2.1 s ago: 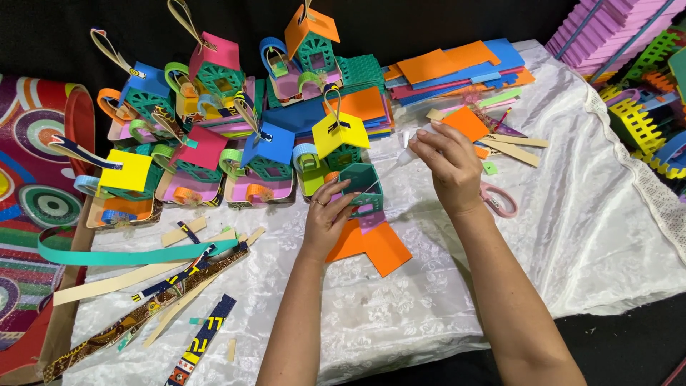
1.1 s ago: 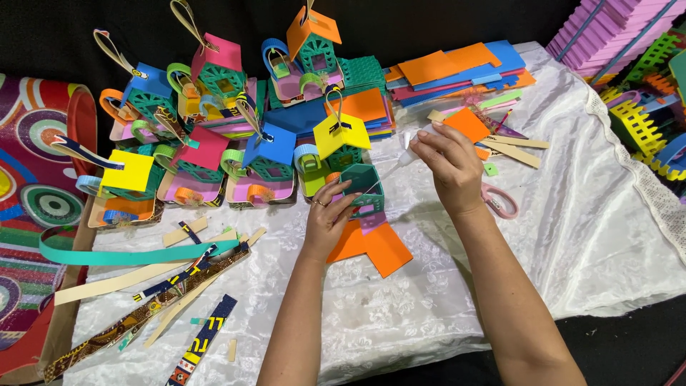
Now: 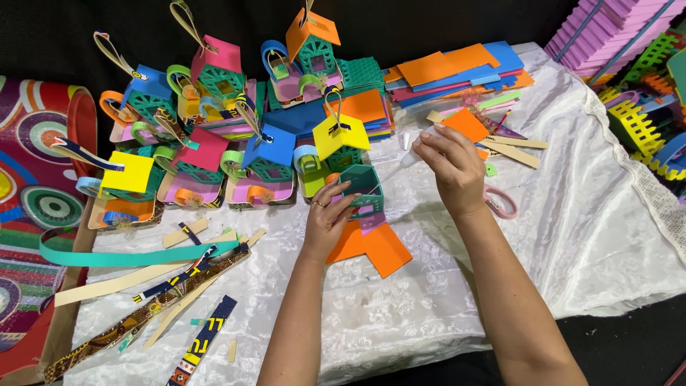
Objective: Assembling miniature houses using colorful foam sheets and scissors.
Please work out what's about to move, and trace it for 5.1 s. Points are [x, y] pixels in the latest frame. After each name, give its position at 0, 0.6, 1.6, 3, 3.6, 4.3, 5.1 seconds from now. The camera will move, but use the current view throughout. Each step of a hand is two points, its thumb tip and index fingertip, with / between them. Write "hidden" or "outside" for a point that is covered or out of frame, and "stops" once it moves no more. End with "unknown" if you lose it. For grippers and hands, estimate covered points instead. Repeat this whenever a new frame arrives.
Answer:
small clear glue bottle: [411, 158] [415, 159] [428, 159] [409, 157] [415, 157] [421, 172] [426, 170]
right hand: [423, 144]/[412, 144] [427, 145]/[416, 146] [439, 144]/[426, 148] [419, 143]/[408, 143] [425, 141]/[416, 143] [421, 174]/[423, 159] [387, 247]/[394, 237]

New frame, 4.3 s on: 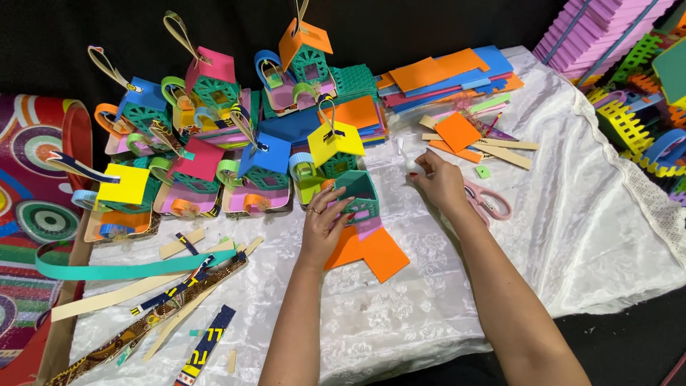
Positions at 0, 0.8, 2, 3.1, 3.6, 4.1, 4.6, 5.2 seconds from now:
orange foam roof panel: [384, 255] [381, 260] [356, 194] [367, 198] [378, 180] [372, 182] stops
green foam house on purple base: [360, 203] [361, 202] [367, 226] [367, 226] [357, 201] stops
left hand: [348, 213]/[353, 199] [349, 211]/[354, 198] [345, 213]/[345, 207] [354, 213]/[345, 196] [340, 205]/[337, 188] [354, 210]/[351, 191] stops
right hand: [414, 179]/[416, 164] [382, 252]/[389, 242] [385, 192]/[375, 200] [362, 225]/[364, 196] [381, 207]/[373, 163] [374, 211]/[365, 163] stops

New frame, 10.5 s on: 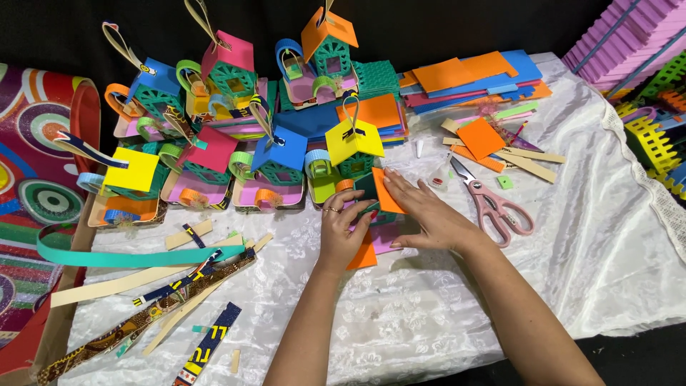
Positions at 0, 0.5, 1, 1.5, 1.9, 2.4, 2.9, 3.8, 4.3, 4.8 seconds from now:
orange foam roof panel: [387, 191] [389, 191] [387, 192] [390, 193] [390, 193] [396, 204] stops
yellow-roofed foam house with lime base: [347, 162] [347, 162] [347, 162] [347, 162] [349, 162] [350, 160] [349, 162] [356, 156] [359, 152] [368, 114]
left hand: [371, 211]/[373, 202] [371, 211]/[373, 202] [373, 213]/[374, 200] [324, 201]/[313, 186] [329, 205]/[330, 194] [334, 206]/[334, 194] [325, 210]/[315, 198] [331, 204]/[337, 194] [325, 184]/[310, 169] [324, 160]/[311, 140]
right hand: [387, 251]/[381, 181] [387, 244]/[381, 173] [382, 248]/[379, 174] [400, 191]/[400, 175] [403, 194]/[400, 180] [414, 213]/[414, 202] [398, 236]/[400, 231] [408, 237]/[420, 239] [410, 236]/[421, 238] [420, 236]/[419, 231]

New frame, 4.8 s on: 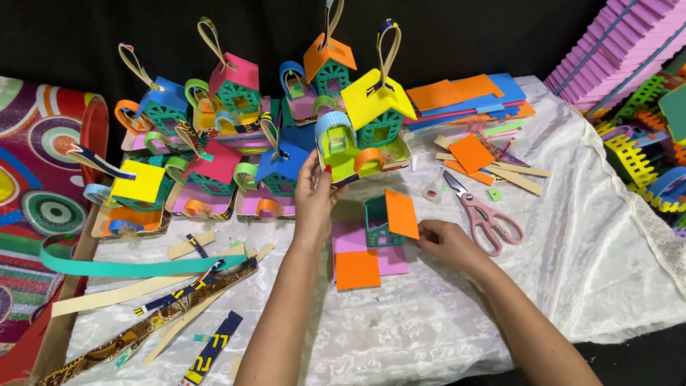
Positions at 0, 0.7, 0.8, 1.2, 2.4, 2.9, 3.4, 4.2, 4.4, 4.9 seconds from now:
orange foam roof panel: [402, 213] [402, 213] [402, 213] [402, 213] [402, 213] [402, 213] [402, 213] [400, 213] [397, 198] [394, 177]
orange foam roof panel: [357, 270] [357, 270] [357, 270] [357, 270] [357, 270] [357, 270] [357, 270] [357, 270] [360, 256] [364, 236]
green foam house on purple base: [379, 232] [381, 231] [380, 231] [382, 231] [382, 233] [381, 233] [382, 234] [379, 230] [377, 216] [376, 197]
yellow-roofed foam house with lime base: [370, 130] [252, 133] [209, 114] [237, 91] [286, 102] stops
left hand: [328, 171]/[315, 153] [191, 174]/[189, 160] [151, 161]/[148, 150] [177, 133]/[175, 120] [245, 131]/[240, 124] [254, 135]/[245, 128] [246, 137]/[239, 131] [373, 248]/[357, 189] [374, 236]/[364, 180] [374, 213]/[354, 167]
right hand: [418, 245]/[417, 241] [418, 242]/[417, 237] [417, 241]/[418, 237] [418, 241]/[418, 236] [417, 244]/[417, 237] [417, 244]/[417, 235] [417, 245]/[419, 236] [399, 245]/[407, 223] [408, 246]/[416, 214] [410, 238]/[412, 220]

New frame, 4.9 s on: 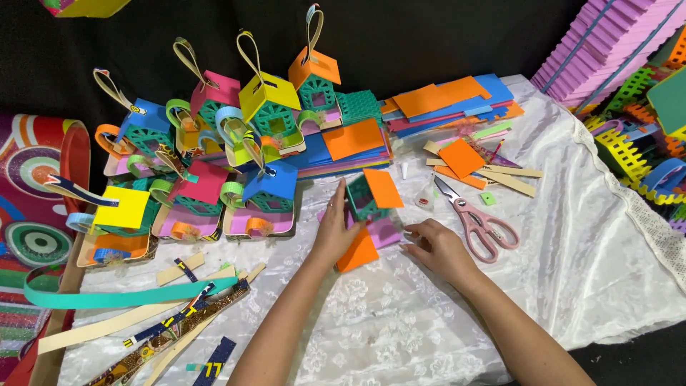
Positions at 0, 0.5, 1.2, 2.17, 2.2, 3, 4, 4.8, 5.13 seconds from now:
orange foam roof panel: [357, 250] [358, 241] [351, 241] [347, 238] [347, 238] [367, 241] [331, 214] [361, 224] [350, 219]
green foam house on purple base: [367, 209] [364, 207] [364, 207] [364, 201] [364, 201] [362, 199] [364, 202] [361, 193] [361, 193]
left hand: [366, 225]/[342, 180] [369, 257]/[342, 207] [351, 239]/[342, 232] [342, 235]/[341, 231] [342, 233]/[341, 231] [366, 239]/[370, 231] [322, 208]/[326, 204] [334, 219]/[345, 214] [352, 227]/[362, 210]
right hand: [405, 248]/[405, 229] [400, 269]/[405, 247] [382, 332]/[368, 290] [391, 237]/[390, 225] [391, 236]/[391, 224] [367, 211]/[363, 163] [363, 237]/[369, 236] [370, 222]/[369, 212] [383, 220]/[384, 215]

